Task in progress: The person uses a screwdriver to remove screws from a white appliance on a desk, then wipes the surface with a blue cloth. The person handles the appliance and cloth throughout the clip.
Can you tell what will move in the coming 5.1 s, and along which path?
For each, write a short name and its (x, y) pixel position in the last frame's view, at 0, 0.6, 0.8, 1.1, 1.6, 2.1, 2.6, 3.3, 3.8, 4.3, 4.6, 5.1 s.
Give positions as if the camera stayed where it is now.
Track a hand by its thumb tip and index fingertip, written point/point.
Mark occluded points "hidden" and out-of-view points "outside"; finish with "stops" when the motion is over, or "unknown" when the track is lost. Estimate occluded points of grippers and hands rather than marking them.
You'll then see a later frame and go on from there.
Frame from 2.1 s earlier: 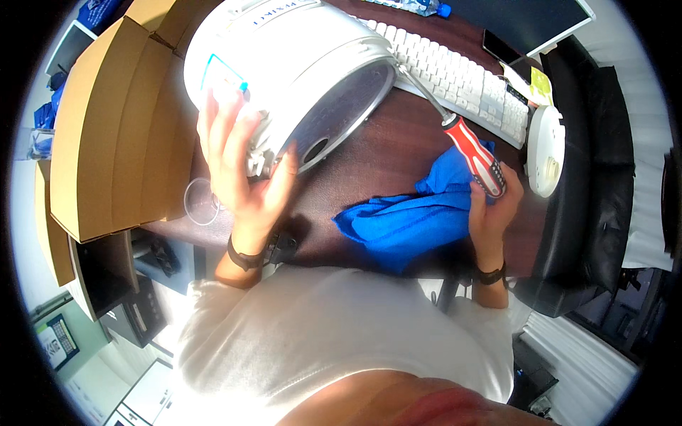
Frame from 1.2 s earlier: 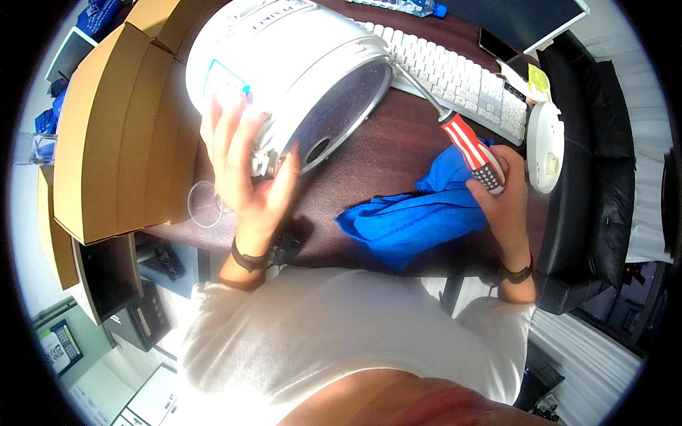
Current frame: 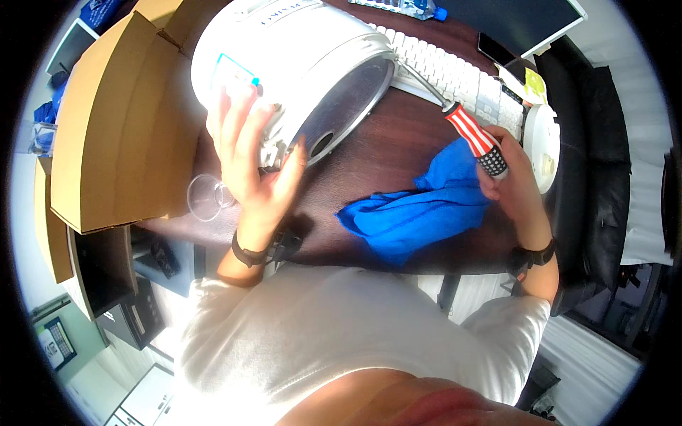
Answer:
white rice cooker: (293, 72) (288, 75) (288, 74) (288, 73) (289, 70) (291, 69) (297, 72) (299, 74) (295, 74) (279, 84) (286, 88) (332, 90)
screwdriver with stars-and-stripes handle: (461, 120) (476, 133) (476, 126) (473, 117) (472, 120) (466, 123) (462, 119) (461, 118) (458, 115) (449, 145) (457, 151) (481, 149)
white plastic latch cover: hidden hidden hidden hidden hidden hidden hidden hidden hidden (276, 118) (333, 73) (400, 51)
right hand: (495, 141)/(478, 145) (505, 156)/(511, 144) (508, 156)/(516, 141) (503, 150)/(512, 136) (495, 156)/(513, 140) (473, 164)/(503, 147) (477, 158)/(496, 141) (475, 154)/(496, 135) (482, 145)/(483, 142) (474, 167)/(478, 163) (481, 171)/(479, 165) (502, 178)/(498, 168)

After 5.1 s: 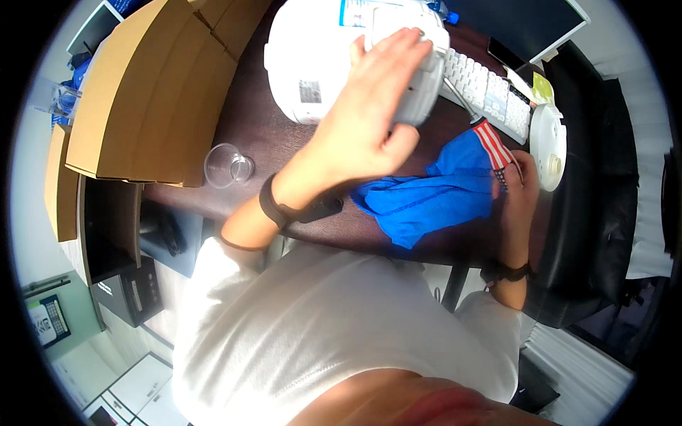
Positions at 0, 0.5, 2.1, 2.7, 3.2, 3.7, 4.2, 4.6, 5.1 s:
white rice cooker: (352, 62) (377, 70) (358, 83) (364, 82) (376, 80) (390, 86) (385, 86) stops
screwdriver with stars-and-stripes handle: (488, 136) (527, 144) (475, 194) (469, 186) (474, 182) (477, 160) (479, 157) (464, 165) (462, 164)
white plastic latch cover: (410, 32) (430, 56) (414, 124) (421, 119) (430, 122) (440, 110) (436, 106) stops
left hand: (394, 122)/(430, 48) (407, 93)/(421, 45) (386, 137)/(408, 92) (404, 143)/(409, 95) (396, 139)/(416, 107) (408, 62)/(387, 14) (402, 69)/(377, 15) (402, 74)/(391, 17) (402, 75)/(393, 19)
right hand: (508, 163)/(505, 155) (545, 181)/(545, 167) (493, 222)/(500, 207) (476, 217)/(493, 204) (473, 217)/(499, 206) (481, 194)/(502, 179) (509, 167)/(486, 167) (472, 176)/(471, 173) (474, 189)/(482, 172)

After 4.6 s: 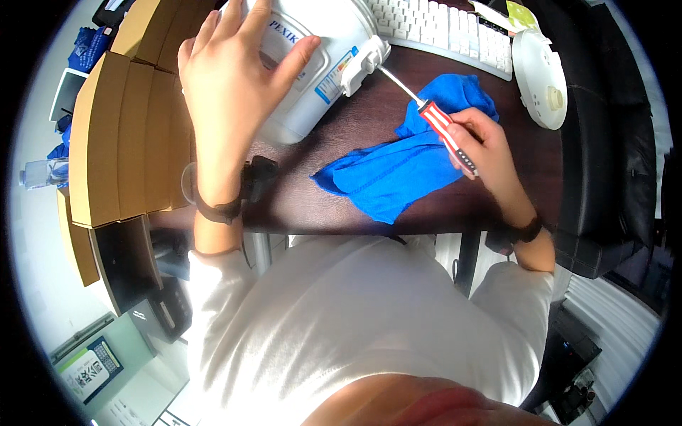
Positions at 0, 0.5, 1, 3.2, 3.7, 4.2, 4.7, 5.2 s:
white rice cooker: (296, 59) (295, 60) (293, 57) (294, 58) (292, 59) (290, 58) (289, 62) (281, 67)
screwdriver with stars-and-stripes handle: (436, 119) (438, 118) (437, 114) (445, 108) (441, 115) stops
left hand: (315, 43)/outside (315, 44)/outside (311, 42)/outside (312, 42)/outside (313, 40)/outside (313, 40)/outside (314, 40)/outside (338, 75)/(337, 16)
right hand: (448, 130)/(447, 126) (458, 144)/(465, 123) (464, 124)/(457, 128) (461, 147)/(465, 124) (474, 133)/(471, 132) (482, 129)/(466, 125) (484, 131)/(468, 121) (470, 138)/(459, 127)

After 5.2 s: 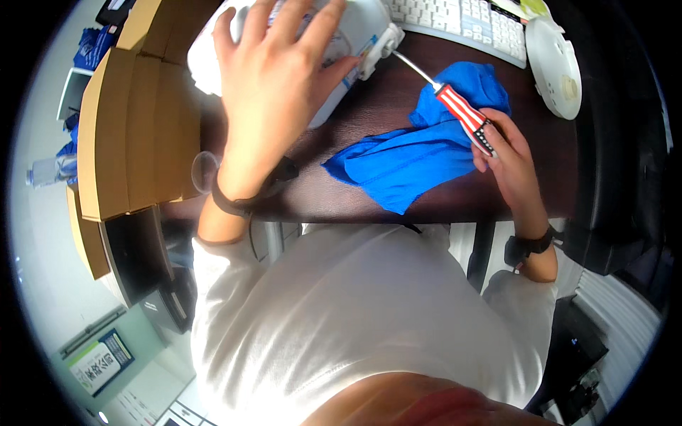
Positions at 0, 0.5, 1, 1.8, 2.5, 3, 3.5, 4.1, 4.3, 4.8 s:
white rice cooker: (292, 51) (292, 37) (279, 39) (273, 52) (273, 51) (271, 56) (271, 48) (273, 50) (276, 54) (276, 57)
screwdriver with stars-and-stripes handle: (453, 102) (443, 99) (418, 112) (420, 113) (427, 105) stops
white plastic latch cover: (379, 51) (365, 47) (353, 49) (340, 57) (338, 51) (336, 54) (333, 51) (343, 53) stops
left hand: (351, 58)/outside (310, 72)/outside (316, 73)/outside (314, 22)/outside outside (294, 3)/outside (201, 15)/outside (200, 34)/(176, 37) (201, 37)/(185, 39) (199, 42)/(200, 37)
right hand: (487, 125)/(475, 114) (486, 114)/(465, 109) (445, 144)/(434, 126) (462, 130)/(437, 127) (466, 118)/(446, 117) (476, 121)/(448, 117) (481, 123)/(450, 115) (457, 142)/(467, 116) (453, 139)/(455, 117) (480, 128)/(449, 132)

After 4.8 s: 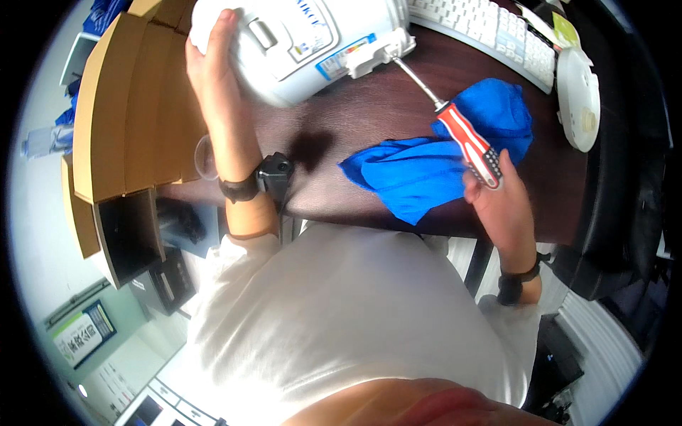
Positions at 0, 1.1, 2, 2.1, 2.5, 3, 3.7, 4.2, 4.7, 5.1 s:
white rice cooker: (303, 43) (300, 28) (295, 32) (297, 32) (297, 30) (297, 27) (295, 24) (285, 18) (294, 15) (297, 17)
screwdriver with stars-and-stripes handle: (455, 121) (444, 123) (435, 122) (432, 121) (433, 124) (432, 126) (491, 95) (479, 98) (462, 89) (460, 82)
white plastic latch cover: (377, 53) (374, 51) (363, 48) (364, 47) (364, 49) (359, 51) (355, 47) (343, 29) (340, 42) (339, 41)
left hand: (221, 16)/(221, 10) (238, 27)/(170, 31) (277, 61)/(245, 44) (281, 61)/(246, 40) (281, 62)/(247, 41) (276, 60)/(249, 41) (264, 54)/(249, 44) (240, 39)/(239, 36) (230, 39)/(236, 39) (226, 29)/(240, 35)
right hand: (503, 150)/(471, 148) (469, 163)/(472, 139) (469, 146)/(446, 142) (458, 153)/(448, 139) (459, 148)/(448, 136) (448, 161)/(453, 138) (508, 125)/(511, 106) (497, 121)/(500, 102) (468, 114)/(474, 84) (454, 87)/(464, 57)

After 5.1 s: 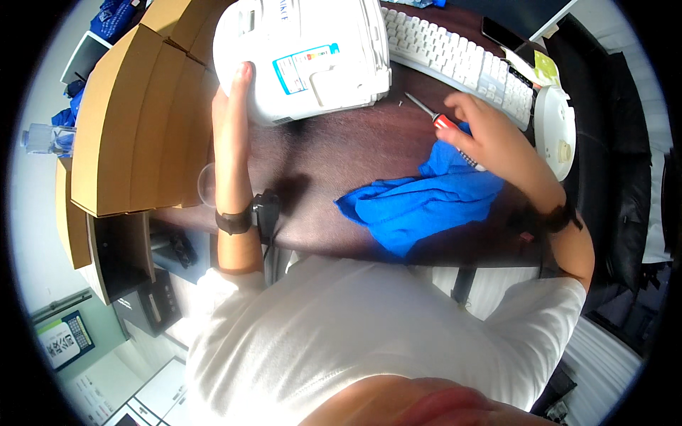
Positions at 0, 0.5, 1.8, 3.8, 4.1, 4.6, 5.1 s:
screwdriver with stars-and-stripes handle: (445, 126) hidden (405, 123) stops
white plastic latch cover: (339, 85) (351, 90) (443, 89) hidden hidden hidden (434, 180)
left hand: (240, 64)/(247, 69) (263, 72)/(250, 64) (273, 51)/(225, 38) (261, 62)/(228, 36) (265, 64)/(232, 38) (268, 61)/(229, 34) (254, 65)/(231, 35)
right hand: (439, 132)/(450, 104) (367, 117)/(345, 60) (489, 68)/(426, 72) (413, 107)/(409, 96) (405, 102)/(405, 97) (368, 123)/(361, 120) (295, 174)/(281, 146)

